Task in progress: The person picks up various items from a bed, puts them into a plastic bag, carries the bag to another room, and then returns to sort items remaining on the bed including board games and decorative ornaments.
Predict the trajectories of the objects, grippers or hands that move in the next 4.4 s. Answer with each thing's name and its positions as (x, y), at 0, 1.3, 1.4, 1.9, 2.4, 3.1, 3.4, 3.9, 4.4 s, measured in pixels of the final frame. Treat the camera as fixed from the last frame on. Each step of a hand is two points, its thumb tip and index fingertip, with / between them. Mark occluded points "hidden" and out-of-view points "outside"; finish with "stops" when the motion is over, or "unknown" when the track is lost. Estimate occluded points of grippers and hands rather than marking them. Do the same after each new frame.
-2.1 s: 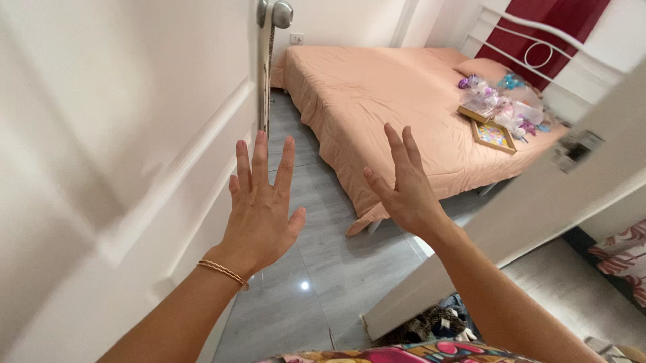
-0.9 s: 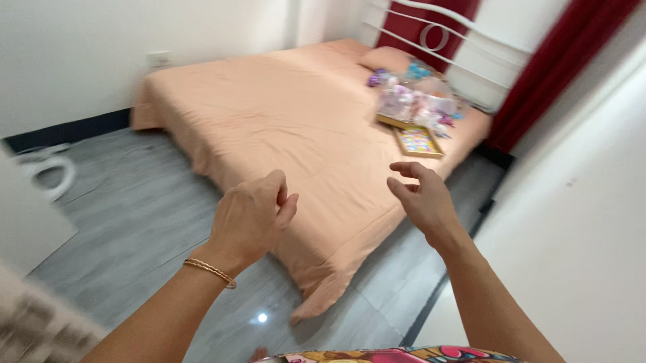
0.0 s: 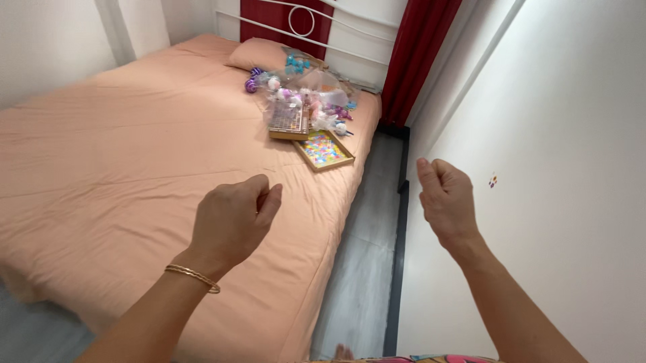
left hand: (280, 186)/(260, 207) (366, 81)/(363, 66) (372, 71)/(371, 56) (379, 64)/(378, 52) (390, 67)/(387, 58) (366, 58)/(361, 40) (358, 59)/(351, 43) (354, 59)/(343, 48) (358, 64)/(346, 55)
right hand: (420, 159)/(438, 191) (439, 66)/(438, 76) (436, 67)/(434, 76) (431, 63)/(431, 65) (430, 69)/(427, 73) (398, 54)/(396, 56) (389, 59)/(387, 61) (369, 62)/(364, 62) (342, 78)/(332, 77)

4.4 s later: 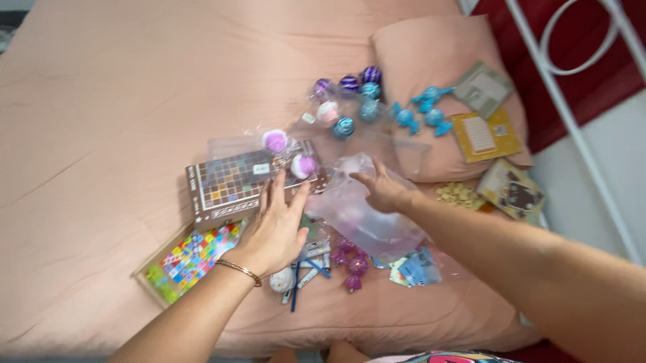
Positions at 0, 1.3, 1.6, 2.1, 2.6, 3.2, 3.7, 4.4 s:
frosted plastic bag with orange lettering: (369, 214) (241, 240) (184, 230) (177, 214) (197, 226) (253, 258) (201, 232) (231, 226)
pink cupcake ornament: (288, 227) (288, 227) (288, 227) (292, 222) (270, 184) (212, 219) (164, 247) hidden
left hand: (304, 233)/(306, 181) (144, 240)/(177, 219) (114, 238)/(114, 189) (112, 248)/(114, 192) (128, 259)/(136, 192) (163, 299)/(175, 206) (153, 263)/(126, 192) (212, 253)/(205, 190)
right hand: (373, 199)/(355, 176) (316, 205)/(312, 192) (313, 247)/(309, 235) (308, 265)/(300, 255) (289, 200)/(290, 178) (234, 229)/(239, 217) (306, 189)/(303, 180) (334, 240)/(333, 226)

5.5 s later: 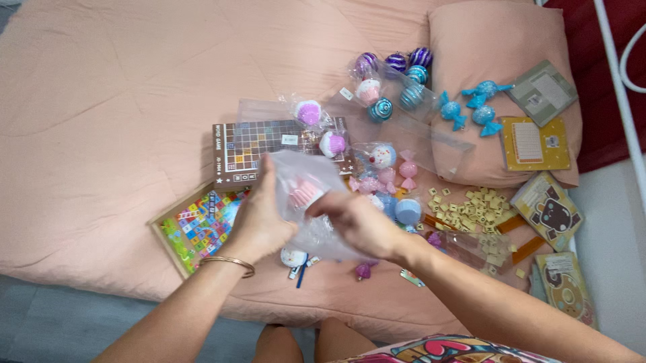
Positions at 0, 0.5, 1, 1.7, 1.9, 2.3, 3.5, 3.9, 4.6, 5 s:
frosted plastic bag with orange lettering: (308, 207) (315, 220) (313, 207) (330, 214) (325, 217) (283, 213) (207, 170) (223, 165) (240, 167) (248, 165)
pink cupcake ornament: (305, 194) (298, 200) (294, 191) (323, 188) (315, 196) hidden hidden hidden hidden hidden
purple cupcake ornament: (371, 203) (371, 203) (370, 180) (340, 187) (328, 190) (292, 199) hidden hidden hidden hidden
purple cupcake ornament: (308, 113) (308, 113) (308, 113) (308, 113) (308, 113) (308, 113) (286, 97) (247, 165) (232, 162) (245, 162)
left hand: (296, 224)/(261, 150) (304, 218)/(286, 172) (304, 207)/(277, 160) (323, 221)/(304, 144) (314, 230)/(296, 157) (264, 218)/(224, 153) (196, 169)/(176, 123) (215, 172)/(197, 96) (217, 175)/(196, 112) (225, 166)/(210, 111)
right hand: (340, 224)/(316, 219) (391, 195)/(385, 184) (395, 182)/(386, 169) (331, 224)/(314, 217) (342, 232)/(319, 221) (300, 183)/(289, 180) (298, 146)/(298, 116) (280, 181)/(271, 177) (320, 139)/(314, 137) (335, 143)/(335, 125)

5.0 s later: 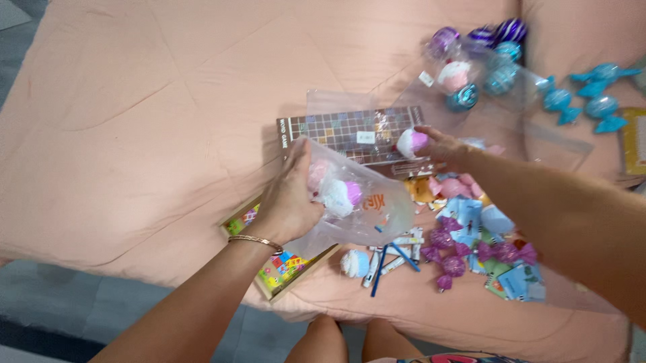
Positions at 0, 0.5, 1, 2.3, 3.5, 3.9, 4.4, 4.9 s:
frosted plastic bag with orange lettering: (345, 202) (350, 197) (359, 222) (300, 209) (389, 297) (465, 280) (481, 286) (463, 203)
purple cupcake ornament: (412, 143) (423, 142) (381, 240) (281, 210) hidden hidden hidden (432, 209)
blue cupcake ornament: (355, 263) (355, 263) (355, 263) (354, 266) (443, 259) (466, 213) (478, 225) (444, 166)
left hand: (318, 201)/(302, 134) (318, 203)/(299, 136) (343, 250)/(345, 153) (283, 233)/(251, 159) (435, 334)/(453, 220) outside/(503, 252) (466, 286)/(450, 191) (432, 226)/(424, 148)
right hand: (416, 155)/(414, 131) (443, 160)/(443, 137) (409, 249)/(401, 210) (379, 294)/(348, 284) (437, 327)/(422, 300) (442, 277)/(438, 234) (481, 263)/(452, 247) (479, 190)/(469, 181)

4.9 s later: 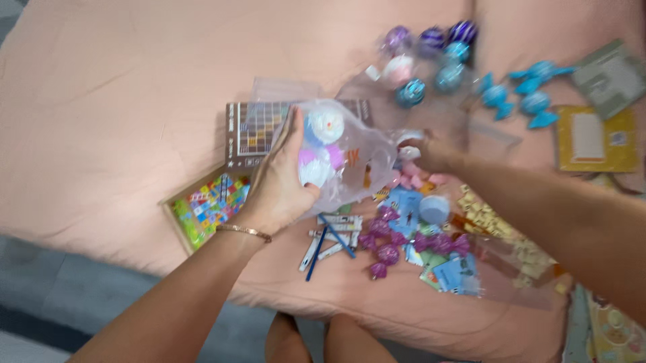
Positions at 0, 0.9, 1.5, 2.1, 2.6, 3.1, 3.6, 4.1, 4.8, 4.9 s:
frosted plastic bag with orange lettering: (338, 159) (315, 170) (250, 190) (287, 125) (279, 109) (288, 169) (241, 303) (292, 342) (165, 329) outside
blue cupcake ornament with sprinkles: (409, 145) (356, 154) (332, 139) (313, 126) (308, 115) (320, 161) hidden hidden outside outside
pink cupcake ornament: (400, 71) (400, 71) (400, 71) (389, 51) (385, 53) (395, 91) (317, 252) hidden hidden hidden
left hand: (313, 182)/(294, 103) (317, 194)/(292, 108) (307, 214)/(291, 125) (277, 144)/(267, 73) (280, 127)/(263, 57) (271, 176)/(277, 142) (307, 292)/(274, 189) outside/(321, 289) outside/(113, 250) outside/(8, 244)
right hand: (419, 170)/(412, 162) (384, 165)/(376, 138) (293, 189)/(273, 153) (385, 63)/(386, 37) (385, 58)/(382, 48) (413, 125)/(414, 99) (317, 281)/(325, 228) (309, 279)/(310, 242) (204, 268)/(204, 244) (129, 266)/(137, 233)

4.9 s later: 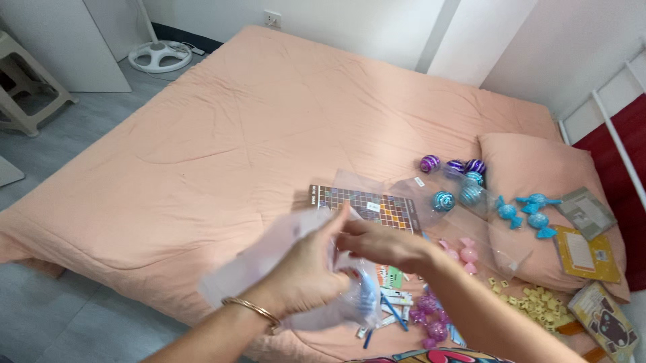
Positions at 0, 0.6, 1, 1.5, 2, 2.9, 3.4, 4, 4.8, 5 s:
frosted plastic bag with orange lettering: (293, 272) (310, 311) (371, 286) (420, 237) (433, 232) (395, 235) (251, 207) (77, 147) outside outside
blue cupcake ornament with sprinkles: (361, 292) (354, 299) (402, 283) (438, 242) (448, 239) (371, 231) (281, 222) hidden hidden hidden
pink cupcake ornament: hidden hidden (375, 257) (417, 223) (430, 219) hidden hidden hidden hidden hidden
blue cupcake ornament with sprinkles: (457, 292) (457, 292) (457, 292) (458, 298) (463, 280) (424, 232) (325, 171) (198, 151) (51, 109) hidden
left hand: (350, 276)/(345, 196) (322, 270)/(318, 239) (371, 273)/(358, 221) (409, 242)/(401, 196) (422, 237)/(413, 190) (423, 258)/(418, 177) (240, 197)/(238, 119) (130, 165)/(136, 84) outside outside
right hand: (338, 242)/(328, 230) (436, 308)/(431, 292) (473, 320)/(471, 304) (461, 292)/(462, 271) (482, 282)/(477, 270) (454, 214)/(434, 204) (329, 156)/(318, 146) (174, 124)/(167, 128) (28, 121)/(20, 122) outside

